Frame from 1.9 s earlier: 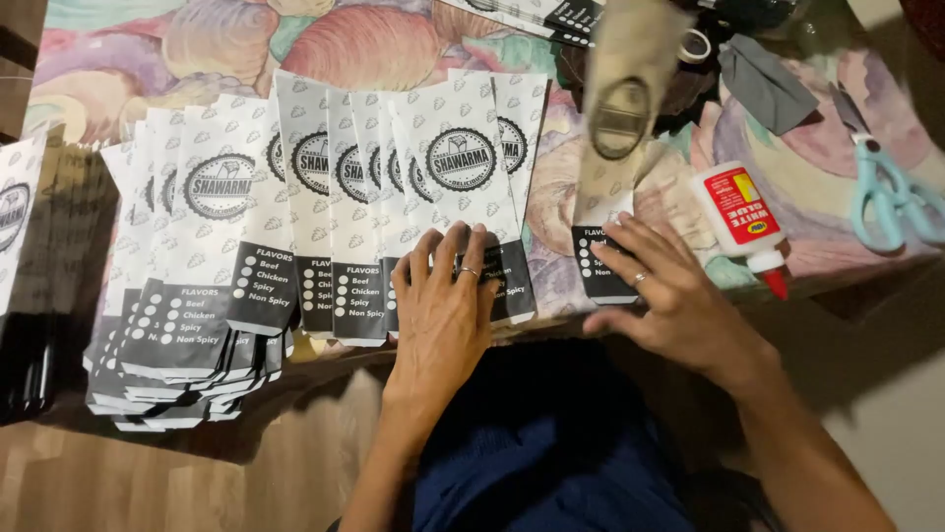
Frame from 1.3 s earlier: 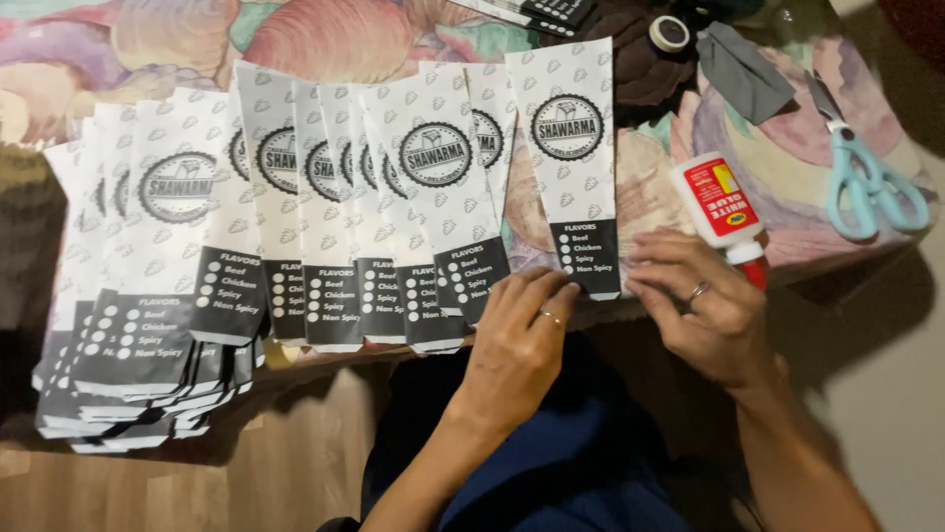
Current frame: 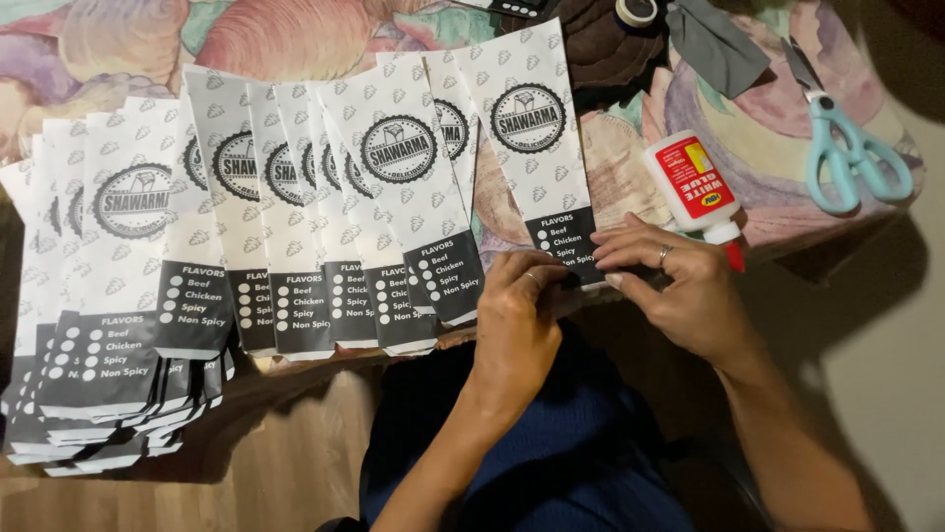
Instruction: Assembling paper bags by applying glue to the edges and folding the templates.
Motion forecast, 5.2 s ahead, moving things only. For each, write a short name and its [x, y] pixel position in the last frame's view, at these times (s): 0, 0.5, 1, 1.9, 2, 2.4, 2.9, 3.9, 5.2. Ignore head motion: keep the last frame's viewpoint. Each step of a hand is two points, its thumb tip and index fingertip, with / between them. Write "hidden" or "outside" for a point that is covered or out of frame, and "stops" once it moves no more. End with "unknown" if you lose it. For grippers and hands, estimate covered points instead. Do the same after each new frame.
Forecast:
shawarma paper bag: [539, 155] [566, 147] [570, 147] [567, 148] [567, 148] [567, 148] [567, 148] [567, 148] [596, 144]
shawarma paper bag: [411, 186] [410, 186] [451, 181] [525, 142] [496, 145] [484, 168] [498, 166] [502, 167] [524, 162]
shawarma paper bag: [459, 152] [459, 152] [459, 152] [422, 176] [424, 180] stops
left hand: [569, 286]/[567, 281] [480, 293]/[490, 261] [524, 288]/[533, 257] [464, 284]/[450, 244] [479, 286]/[461, 249] [503, 292]/[502, 279] [542, 301]/[535, 288] [522, 292]/[532, 283] [489, 303]/[501, 272]
right hand: [603, 272]/[596, 267] [603, 272]/[592, 252] [614, 268]/[604, 248] [672, 206]/[660, 191] [599, 276]/[583, 255] [535, 309]/[525, 269] [547, 298]/[546, 288] [566, 284]/[556, 277] [592, 277]/[586, 259]

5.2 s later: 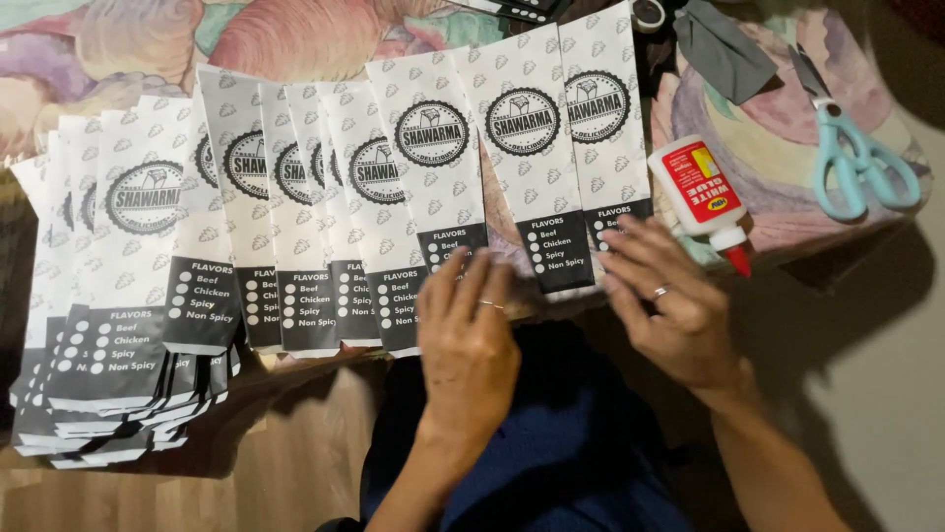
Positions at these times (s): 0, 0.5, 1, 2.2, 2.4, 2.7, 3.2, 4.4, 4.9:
shawarma paper bag: [440, 170] [470, 175] [467, 173] [451, 179] [438, 185] [430, 185] stops
shawarma paper bag: hidden hidden hidden hidden hidden [421, 217] [421, 217] [387, 210] [397, 189]
loose pile of shawarma paper bags: [199, 256] [199, 256] [199, 256] [199, 256] [199, 256] [196, 257] [177, 253] [140, 269] [138, 267]
left hand: [496, 298]/[509, 267] [520, 300]/[533, 269] [498, 312]/[491, 295] [396, 300]/[402, 281] [392, 303]/[390, 275] [373, 301]/[362, 275] [277, 307]/[260, 285] [345, 303]/[344, 270] [341, 283]/[350, 234]
right hand: [600, 273]/[593, 255] [571, 279]/[565, 263] [545, 301]/[539, 291] [519, 291]/[506, 283] [486, 310]/[465, 298] [464, 322]/[455, 299] [459, 321]/[451, 295] [410, 339]/[391, 307] [491, 281]/[453, 284]

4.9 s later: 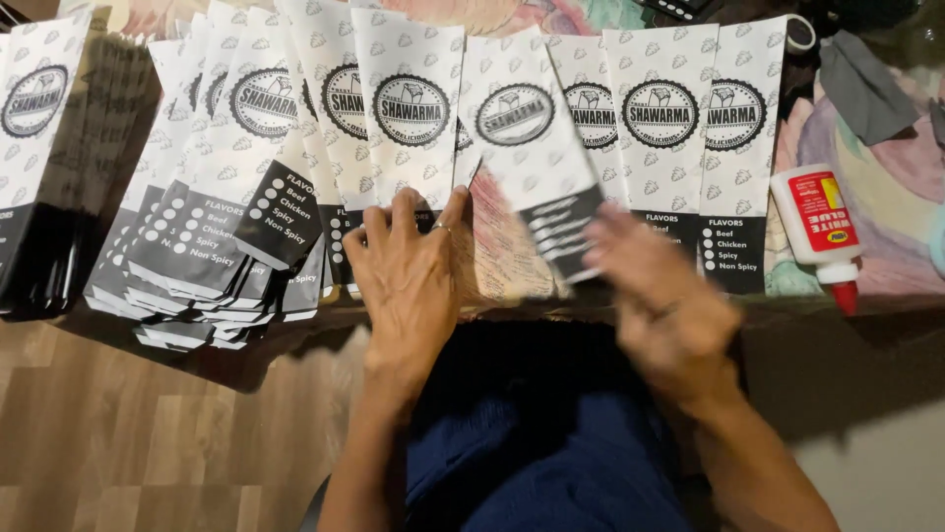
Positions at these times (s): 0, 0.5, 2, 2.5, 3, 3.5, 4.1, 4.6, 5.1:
left hand: [434, 238]/[453, 192] [432, 195]/[465, 134] [517, 276]/[521, 265] [539, 295]/[536, 280] [537, 293]/[532, 279] [536, 283]/[530, 282] [514, 279]/[526, 269] [468, 220]/[390, 174] [394, 203]/[319, 143]

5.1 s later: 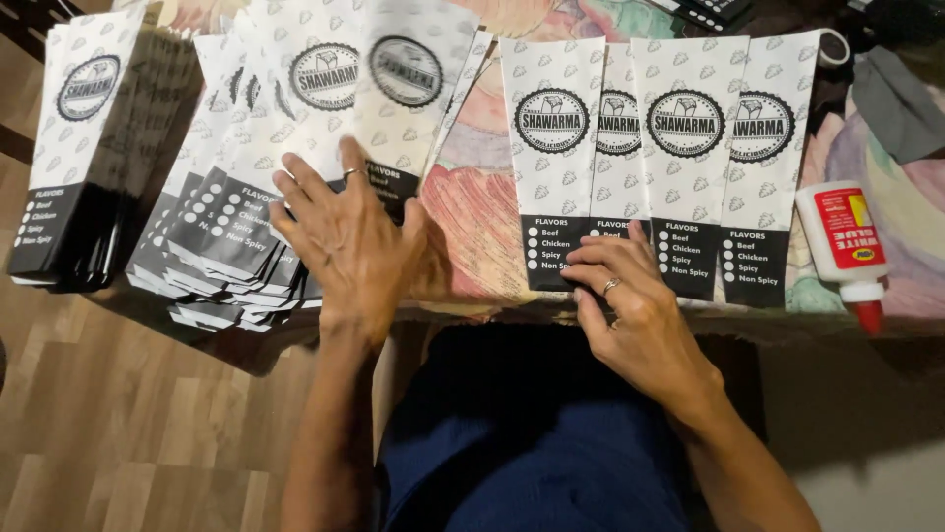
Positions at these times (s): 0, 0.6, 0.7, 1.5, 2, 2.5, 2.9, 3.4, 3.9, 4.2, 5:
shawarma paper bag: hidden hidden hidden [275, 105] [237, 79] [276, 88] [480, 145] [485, 157] [482, 161] stops
loose pile of shawarma paper bags: [295, 160] [285, 154] [284, 154] [274, 171] [263, 172] stops
left hand: [414, 203]/[346, 142] [383, 166]/[326, 167] [371, 181]/[309, 141] [253, 158]/[161, 133] [184, 130]/[167, 126] [230, 166]/[192, 84] [486, 236]/[481, 182] [501, 253]/[484, 218] [481, 302]/[474, 282] [478, 290]/[478, 281] [483, 278]/[475, 270]
right hand: [574, 288]/[563, 273] [574, 290]/[561, 275] [576, 291]/[562, 275] [574, 291]/[560, 277] [571, 293]/[558, 279] [577, 294]/[556, 270] [578, 294]/[559, 271] [581, 289]/[562, 263] [507, 307]/[513, 287] [494, 295]/[499, 285] [506, 282]/[510, 278]

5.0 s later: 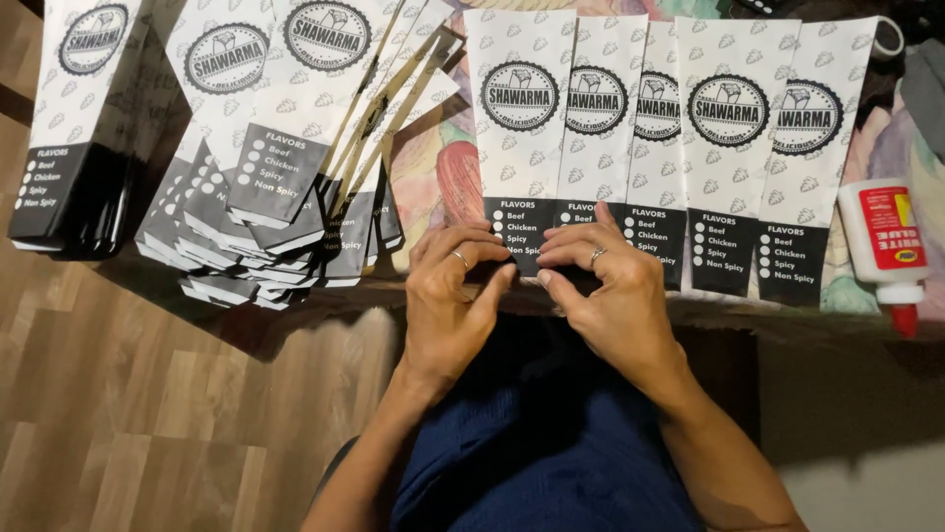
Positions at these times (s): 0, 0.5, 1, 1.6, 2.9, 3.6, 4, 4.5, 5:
shawarma paper bag: [307, 83] [307, 83] [307, 83] [297, 72] [463, 120] [451, 128] stops
loose pile of shawarma paper bags: [281, 145] [281, 145] [281, 145] [256, 131] stops
left hand: [514, 265]/[507, 257] [504, 267]/[510, 255] [404, 159]/[395, 120] [349, 126]/[382, 70] [463, 230]/[484, 197] [480, 226]/[484, 210] [444, 276]/[441, 269] [440, 261]/[436, 261] [421, 258]/[438, 250]
right hand: [537, 270]/[542, 266] [530, 270]/[537, 263] [540, 267]/[537, 257] [541, 265]/[537, 254] [538, 269]/[531, 251] [538, 268]/[534, 248] [483, 277]/[485, 267] [454, 267]/[464, 268] [477, 267]/[469, 259]

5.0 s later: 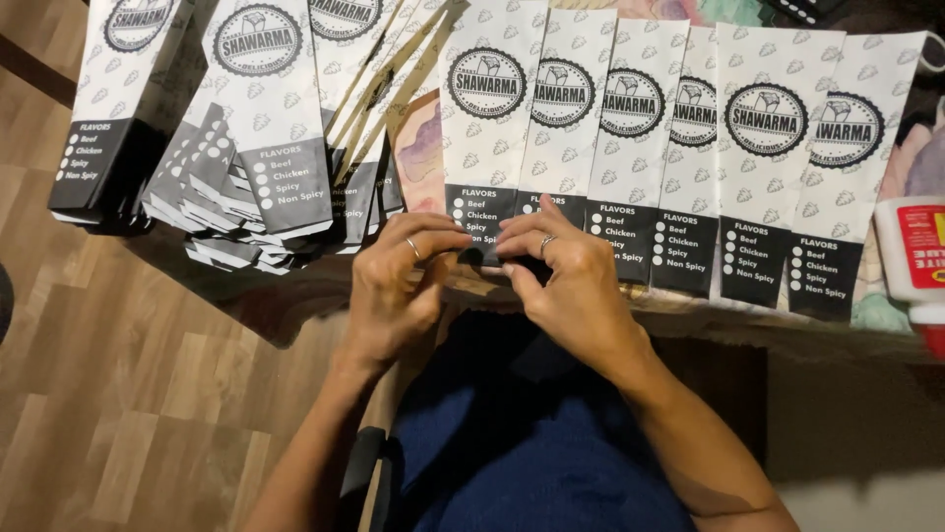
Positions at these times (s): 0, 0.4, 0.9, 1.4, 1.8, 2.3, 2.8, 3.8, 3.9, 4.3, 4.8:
white glue bottle with red cap: [916, 259] [916, 259] [916, 259] [913, 267] outside outside outside outside [914, 332] outside outside
left hand: [452, 252]/[471, 244] [451, 246]/[468, 235] [487, 245]/[508, 235] [808, 299]/[813, 281] [815, 302]/[809, 291] [799, 328]/[816, 291] [778, 322]/[807, 286] [802, 293]/[809, 290] [787, 283]/[808, 285] [771, 284]/[811, 281] [778, 284]/[818, 280]
right hand: [507, 263]/[500, 255] [554, 264]/[558, 249] [721, 250]/[736, 230] [917, 289]/outside outside outside [917, 335]/outside [915, 337]/outside [889, 336]/outside [939, 346]/outside outside

